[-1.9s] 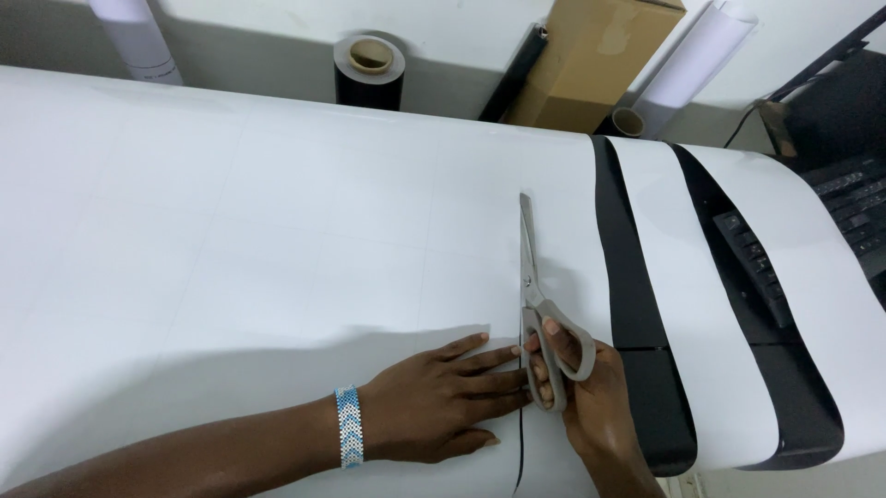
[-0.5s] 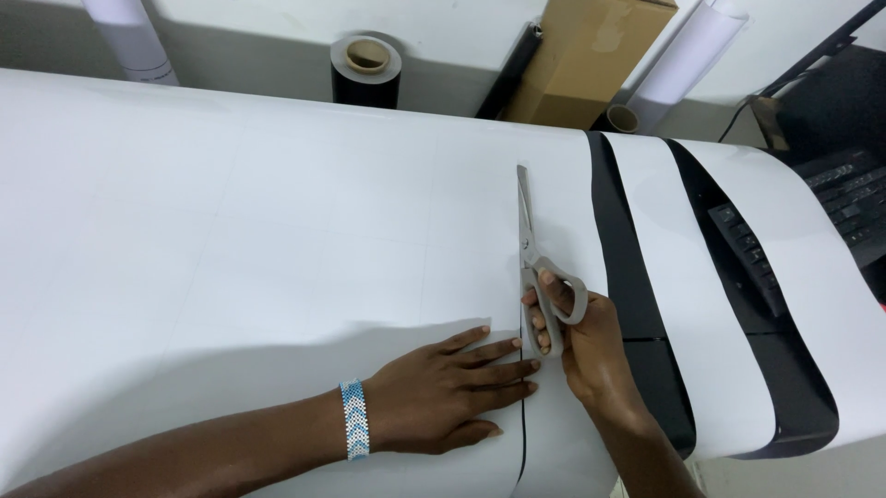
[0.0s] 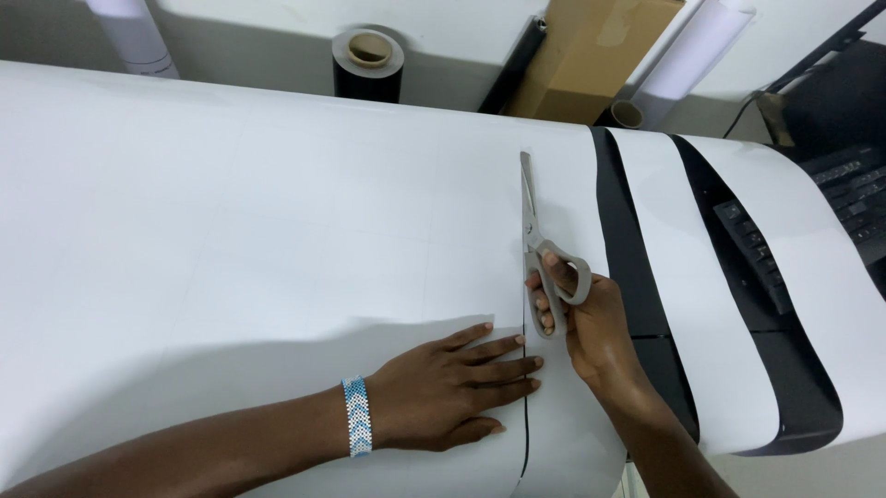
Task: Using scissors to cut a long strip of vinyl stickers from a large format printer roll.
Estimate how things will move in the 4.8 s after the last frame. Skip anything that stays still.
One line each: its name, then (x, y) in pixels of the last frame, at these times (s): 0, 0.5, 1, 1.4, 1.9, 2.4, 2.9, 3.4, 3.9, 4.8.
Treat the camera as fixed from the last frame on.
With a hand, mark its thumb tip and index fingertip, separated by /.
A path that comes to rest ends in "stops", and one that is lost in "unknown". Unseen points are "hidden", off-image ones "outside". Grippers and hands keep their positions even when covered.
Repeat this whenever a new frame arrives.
grey-handled scissors: (533, 239) (533, 227) (533, 218) (533, 208) (532, 201) (533, 200) (540, 220) (555, 282) (551, 282) (547, 310)
large white vinyl sheet: (291, 274) (291, 274) (291, 274) (291, 274) (291, 274) (291, 274) (291, 274) (282, 348) (267, 323) (274, 303)
left hand: (502, 426)/(537, 384) (502, 427)/(538, 386) (504, 426)/(537, 384) (504, 428)/(537, 385) (503, 429)/(537, 386) (505, 431)/(539, 386) (516, 465)/(549, 417) outside/(556, 497) (438, 351)/(443, 276) (526, 469)/(539, 454)
right hand: (546, 252)/(532, 276) (544, 237)/(530, 259) (540, 226)/(529, 254) (541, 215)/(530, 236) (540, 208)/(529, 229) (538, 207)/(523, 239) (536, 233)/(524, 260) (551, 304)/(534, 330) (543, 299)/(531, 328) (555, 337)/(542, 369)

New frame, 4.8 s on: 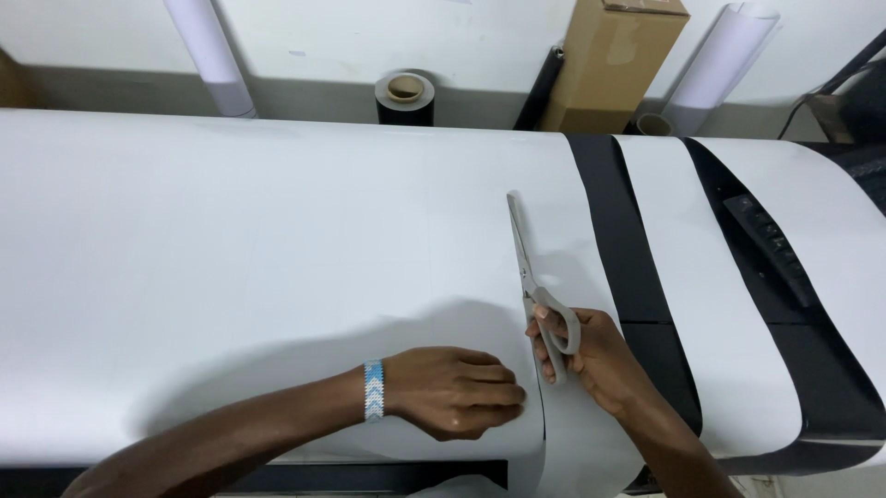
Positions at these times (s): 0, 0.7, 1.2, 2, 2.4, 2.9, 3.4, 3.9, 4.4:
grey-handled scissors: (530, 285) (528, 281) (523, 277) (522, 274) (520, 267) (517, 258) (517, 249) (515, 239) (513, 229)
left hand: (502, 417)/(516, 407) (506, 409)/(537, 356) (507, 405)/(536, 356) (504, 402)/(534, 355) (505, 403)/(534, 354) (503, 402)/(537, 350) stops
right hand: (536, 307)/(529, 339) (537, 300)/(531, 335) (529, 299)/(526, 332) (530, 294)/(526, 327) (530, 286)/(524, 319) (525, 276)/(522, 309) (523, 264)/(523, 299) (521, 252)/(520, 287) (519, 241)/(517, 276)

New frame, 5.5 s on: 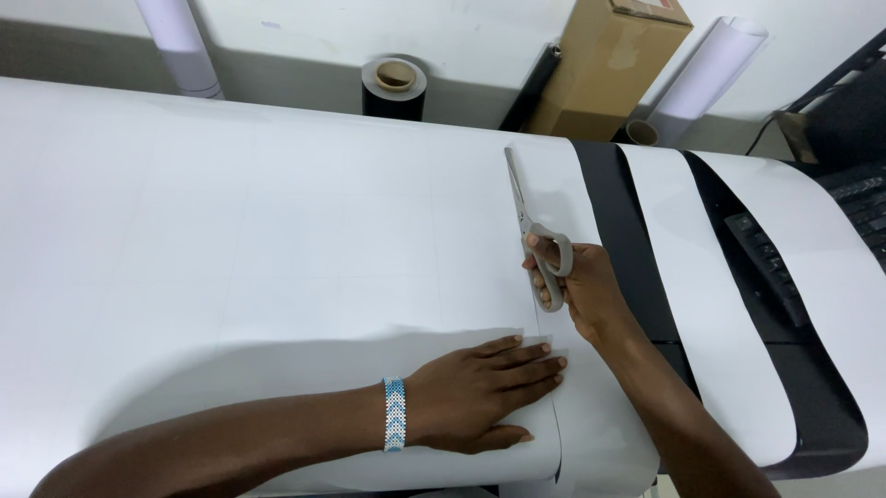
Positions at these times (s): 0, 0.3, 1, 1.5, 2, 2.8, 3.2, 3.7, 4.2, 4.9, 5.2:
grey-handled scissors: (527, 225) (526, 219) (523, 207) (532, 247) (538, 269) (538, 258) (532, 245) (530, 234) (530, 225) (529, 211) (529, 206)
large white vinyl sheet: (302, 290) (302, 290) (302, 290) (305, 326) (307, 289) stops
left hand: (530, 437)/(559, 380) (532, 437)/(560, 378) (531, 437)/(561, 379) (534, 495)/(571, 435) (533, 436)/(570, 395) stops
right hand: (528, 236)/(528, 270) (526, 230)/(528, 264) (520, 216)/(523, 243) (530, 265)/(531, 299) (541, 284)/(535, 322) (537, 274)/(535, 312) (531, 262)/(530, 297) (530, 248)/(528, 281) (530, 239)/(527, 271) (526, 223)/(526, 255) (527, 218)/(528, 249)

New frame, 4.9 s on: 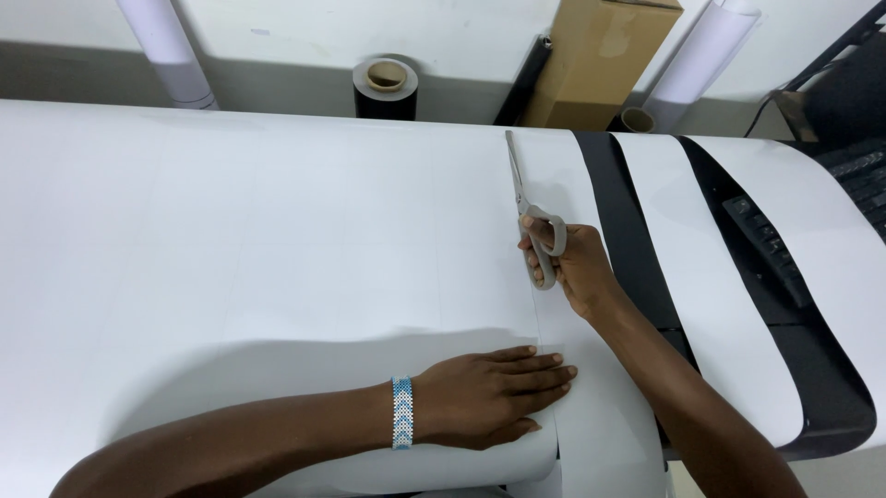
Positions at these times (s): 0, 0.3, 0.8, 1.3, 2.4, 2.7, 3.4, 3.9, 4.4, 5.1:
grey-handled scissors: (525, 206) (524, 201) (528, 205) (538, 254) (541, 276) (540, 266) (538, 251) (534, 239) (531, 226) (527, 213)
large white vinyl sheet: (306, 295) (306, 295) (305, 301) (306, 324) (309, 300) stops
left hand: (535, 429)/(570, 385) (537, 430)/(571, 386) (522, 359)/(550, 313) (542, 450)/(569, 386) (547, 444)/(583, 413) stops
right hand: (522, 218)/(524, 251) (523, 213)/(525, 244) (524, 218)/(524, 243) (534, 275)/(534, 302) (539, 293)/(540, 328) (538, 285)/(537, 318) (535, 266)/(535, 302) (530, 252)/(533, 285) (527, 240)/(530, 271) (521, 224)/(524, 255)

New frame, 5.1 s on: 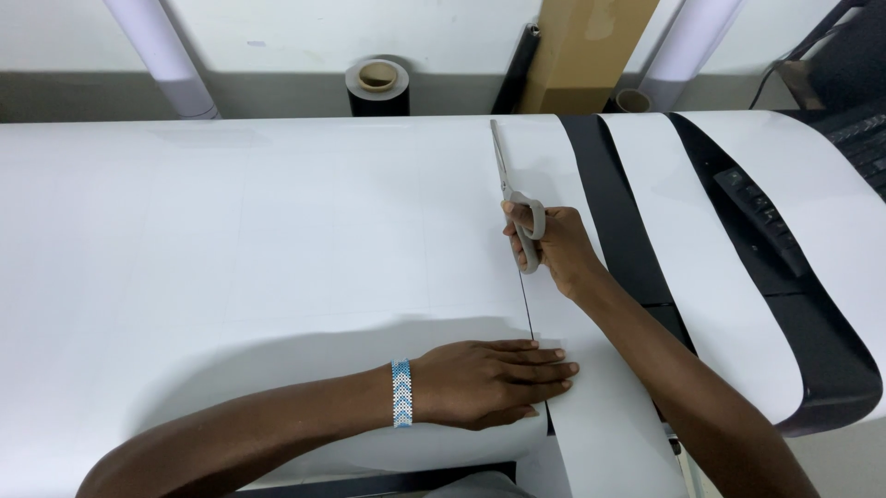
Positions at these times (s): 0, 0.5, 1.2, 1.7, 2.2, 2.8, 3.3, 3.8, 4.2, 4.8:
grey-handled scissors: (508, 194) (508, 188) (515, 236) (518, 239) (518, 262) (516, 285) (514, 280) (512, 278) stops
large white vinyl sheet: (299, 288) (299, 288) (309, 315) (313, 293) (304, 301) (280, 297) stops
left hand: (533, 413)/(570, 383) (535, 413)/(571, 384) outside/(594, 455) (556, 393)/(591, 382) (563, 453)/(596, 392) (532, 391)/(561, 393) (499, 322)/(510, 294) (498, 329)/(514, 301) stops
right hand: (502, 205)/(509, 236) (502, 200)/(508, 233) (511, 255)/(516, 287) (516, 256)/(521, 286) (518, 281)/(528, 315) (529, 303)/(531, 338) (530, 304)/(534, 332) (525, 305)/(531, 332) (526, 302)/(529, 330) (521, 297)/(527, 327)

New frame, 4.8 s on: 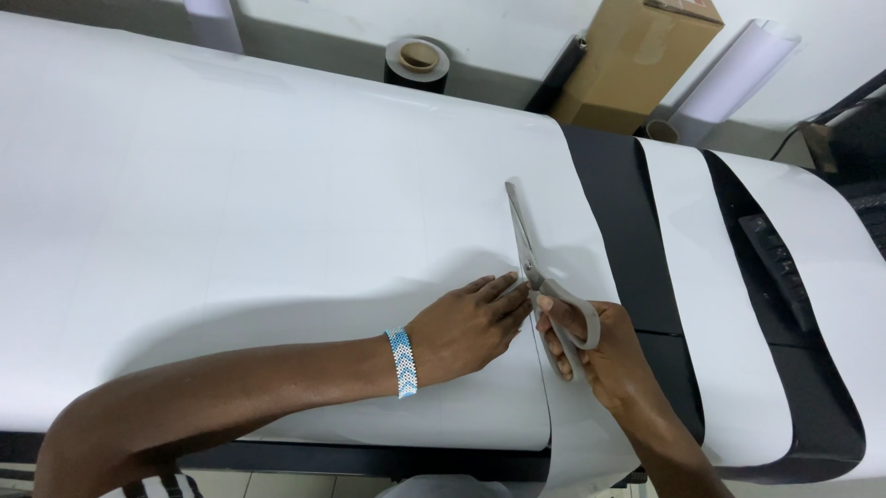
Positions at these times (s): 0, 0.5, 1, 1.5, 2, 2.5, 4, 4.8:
grey-handled scissors: (532, 275) (532, 266) (529, 257) (528, 246) (525, 237) (522, 225) (516, 201) (513, 185)
right hand: (543, 300)/(542, 331) (541, 286)/(542, 318) (536, 275)/(535, 307) (534, 265)/(532, 293) (530, 253)/(526, 281) (528, 240)/(523, 268) (519, 215)/(517, 244) (514, 195)/(512, 223)

